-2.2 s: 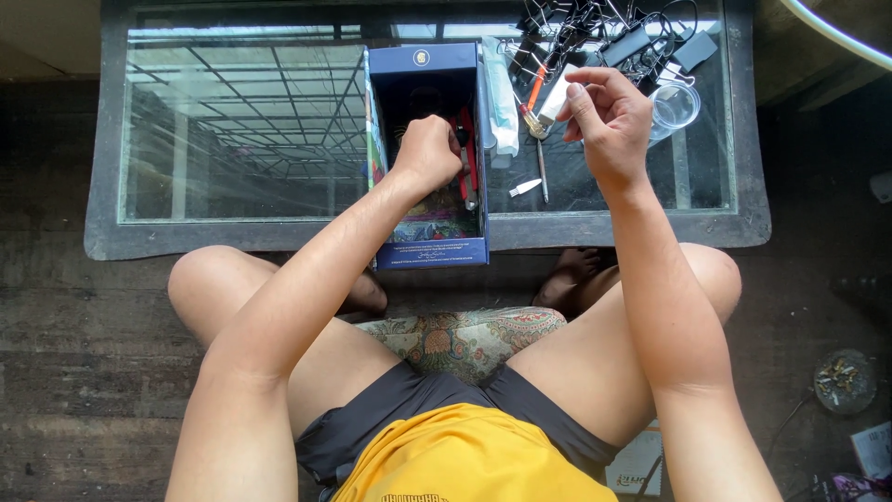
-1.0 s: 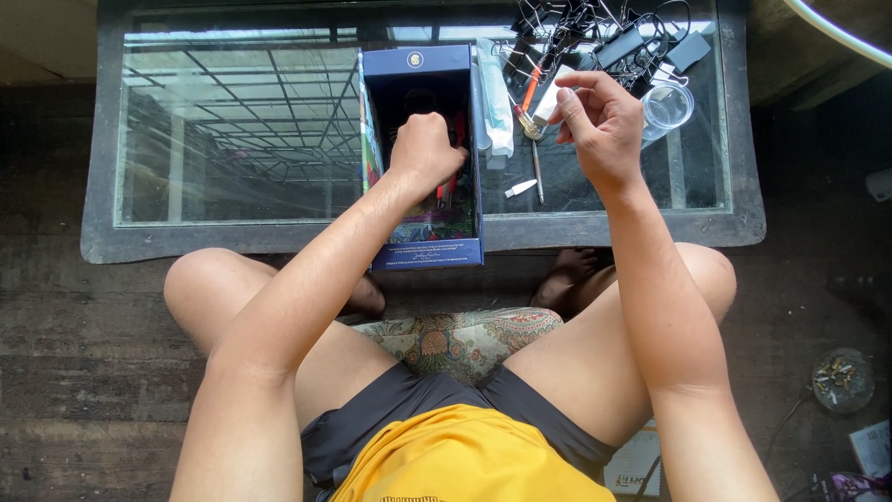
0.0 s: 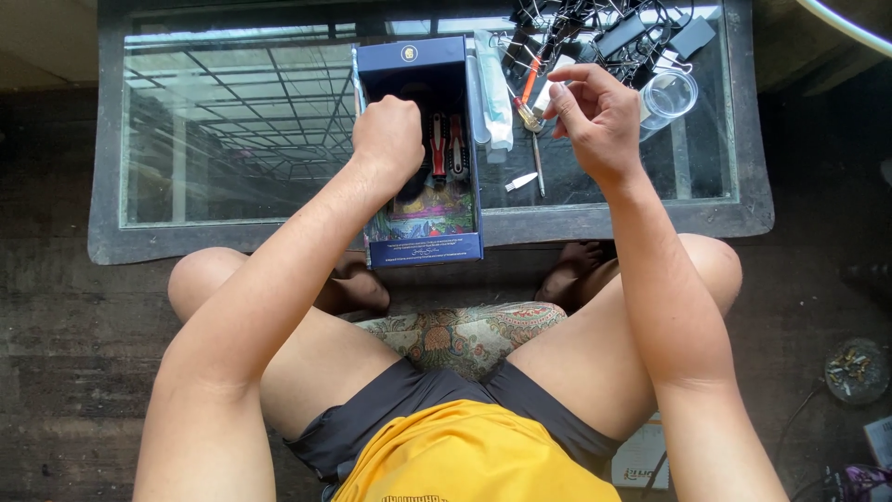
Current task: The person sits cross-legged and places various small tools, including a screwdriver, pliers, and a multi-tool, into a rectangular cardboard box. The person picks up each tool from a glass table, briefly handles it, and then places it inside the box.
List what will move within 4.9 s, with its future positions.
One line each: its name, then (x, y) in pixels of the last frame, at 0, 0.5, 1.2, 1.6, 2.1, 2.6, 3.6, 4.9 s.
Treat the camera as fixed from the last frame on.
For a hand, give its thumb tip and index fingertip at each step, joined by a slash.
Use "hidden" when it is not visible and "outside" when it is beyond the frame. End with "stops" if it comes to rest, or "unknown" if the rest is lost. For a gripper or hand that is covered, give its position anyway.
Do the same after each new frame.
red utility knife: hidden hidden (389, 142) (389, 142) (389, 142) (389, 142) (391, 142) (411, 122)
left hand: (397, 140)/(403, 143) (377, 139)/(396, 146) (336, 75)/(343, 90) (319, 89)/(335, 97) (365, 106)/(362, 91) (366, 104)/(372, 92) (338, 88)/(348, 66) (373, 135)/(377, 109)
right hand: (550, 88)/(545, 81) (547, 92)/(544, 86) (542, 98)/(537, 90) (514, 113)/(506, 103) (478, 142)/(469, 134) (476, 166)/(472, 154) (396, 153)/(389, 114) (414, 116)/(410, 97)

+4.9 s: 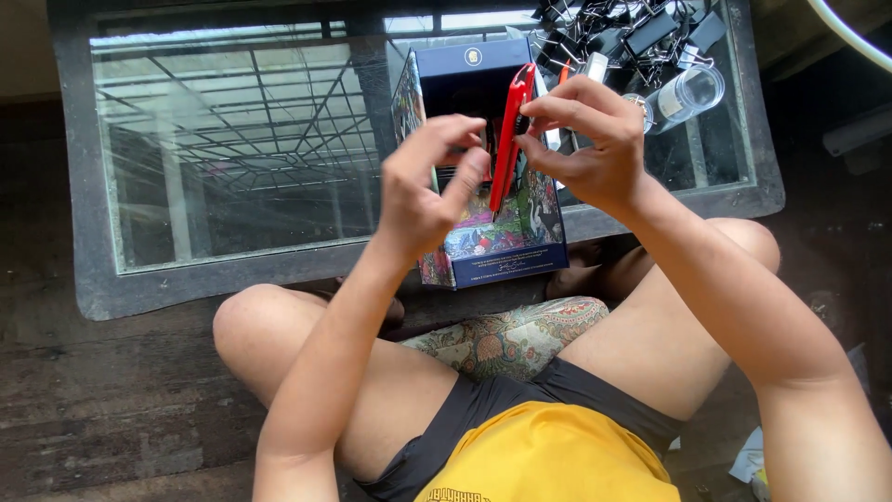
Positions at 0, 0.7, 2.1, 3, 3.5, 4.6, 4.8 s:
red utility knife: (510, 137) (498, 156) (468, 124) (469, 120) (491, 108) (503, 146) (503, 146)
left hand: (482, 154)/(482, 125) (484, 191)/(496, 156) (420, 126)/(423, 119) (422, 129)/(425, 118) (422, 130)/(425, 119) (423, 127)/(420, 113) (424, 127)/(421, 112)
right hand: (516, 130)/(522, 111) (503, 164)/(525, 97) (489, 132)/(497, 122) (500, 114)/(500, 121) (513, 92)/(500, 95) (501, 183)/(500, 187) (498, 190)/(497, 196)

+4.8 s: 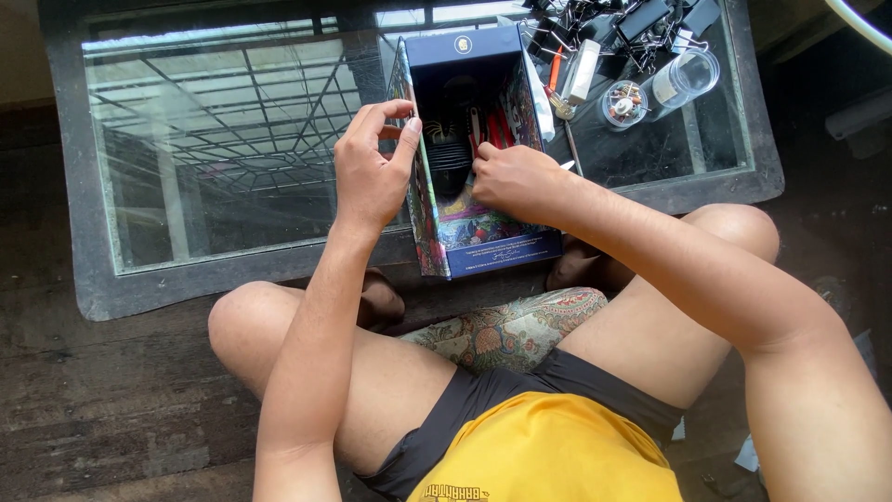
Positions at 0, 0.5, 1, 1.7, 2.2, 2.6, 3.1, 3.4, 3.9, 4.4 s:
red utility knife: (499, 137) (498, 137) (499, 137) (502, 147) (502, 147) (502, 147) (501, 129) (509, 154) (487, 116) (490, 131)
left hand: (416, 119)/(413, 104) (417, 120)/(413, 102) (419, 122)/(414, 102) (422, 123)/(418, 106) (422, 113)/(414, 94) (501, 167)/(509, 166) (500, 164)/(493, 169) (495, 153)/(493, 151) (494, 121)/(484, 133) (476, 128)/(479, 136)
right hand: (494, 182)/(493, 187) (492, 179)/(491, 179) (492, 182)/(485, 179) (563, 103)/(571, 105) (596, 85)/(597, 79) (602, 82)/(600, 73) (606, 80)/(602, 71) (613, 77)/(609, 68) (615, 80)/(612, 70) (607, 103)/(597, 82)

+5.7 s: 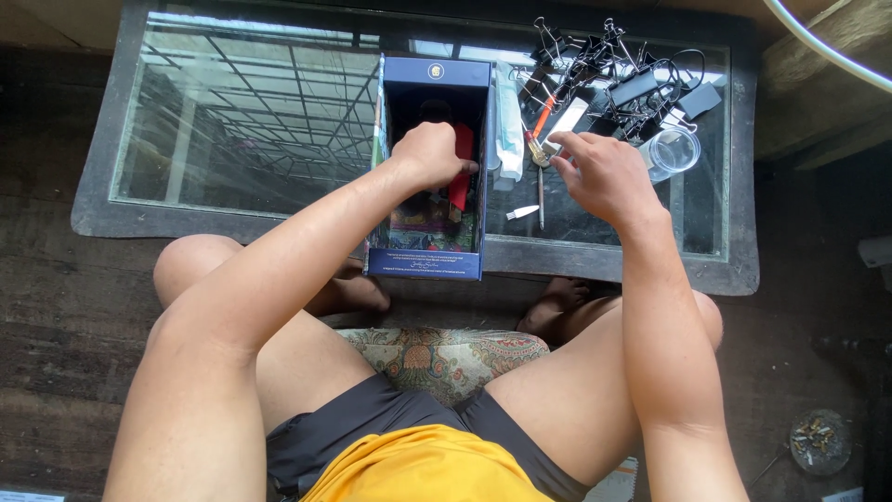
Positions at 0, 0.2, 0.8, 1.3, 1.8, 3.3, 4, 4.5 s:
left hand: (468, 164)/(452, 167) (461, 143)/(448, 151) (338, 140)/(341, 151) (361, 144)/(363, 152) (360, 133)/(365, 138) (354, 129)/(363, 137) (346, 123)/(351, 133) (356, 128)/(360, 136)
right hand: (556, 162)/(549, 137) (555, 161)/(549, 138) (577, 148)/(574, 131) (543, 185)/(557, 192) (541, 191)/(552, 198) (462, 173)/(455, 157) (394, 146)/(394, 127) (441, 115)/(439, 112)

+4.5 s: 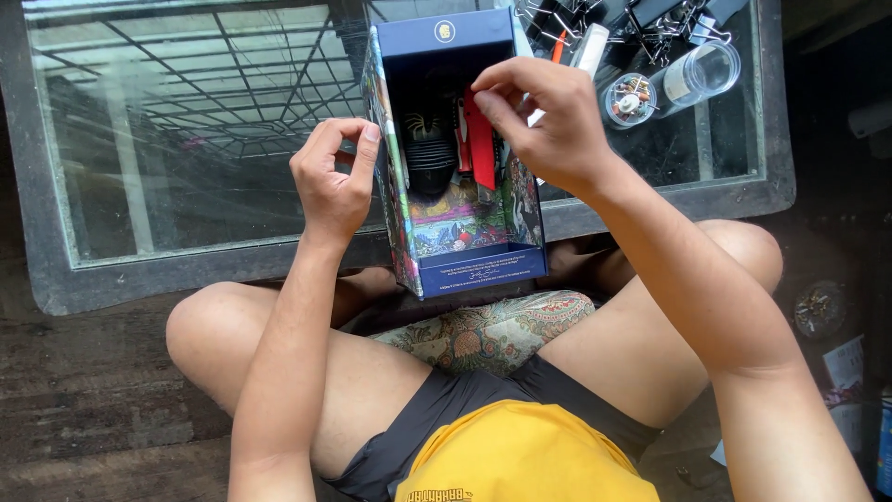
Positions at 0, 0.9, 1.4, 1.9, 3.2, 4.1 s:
thin gray metal file: hidden hidden hidden hidden (552, 195) (603, 134)
left hand: (372, 129)/(375, 137) (365, 122)/(370, 125) (362, 122)/(369, 125) (356, 122)/(370, 127) (344, 119)/(363, 127) (338, 117)/(358, 129)
right hand: (478, 95)/(474, 92) (510, 149)/(502, 147) (512, 158)/(508, 155) (522, 162)/(514, 155) (544, 192)/(561, 197) (605, 171)/(618, 98)

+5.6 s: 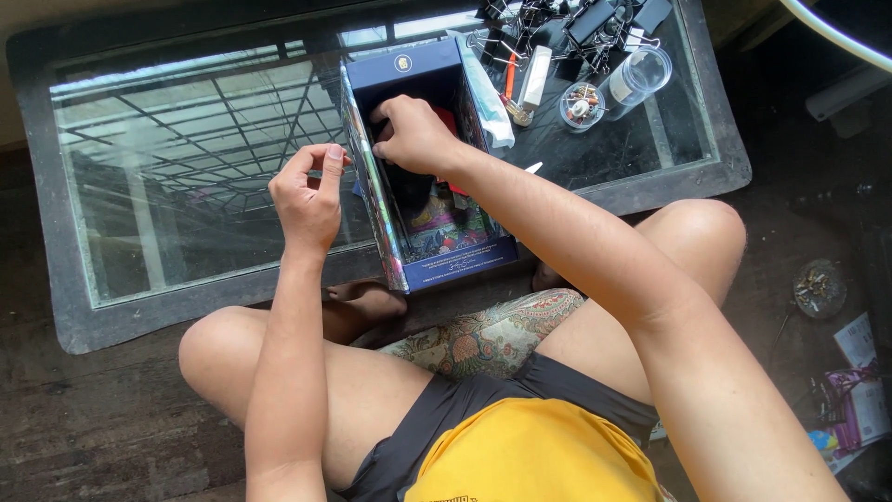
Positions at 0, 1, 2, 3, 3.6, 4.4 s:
thin gray metal file: hidden hidden (411, 228) (409, 197) (499, 144) (522, 175)
left hand: (331, 142)/(347, 151) (327, 141)/(344, 148) (325, 143)/(341, 149) (383, 184)/(374, 174) (397, 196)/(394, 182) (366, 146)/(357, 133)
right hand: (377, 148)/(373, 118) (393, 158)/(385, 157) (435, 263)/(423, 270) (426, 206)/(414, 215) (554, 168)/(539, 161) (562, 221)/(559, 220)

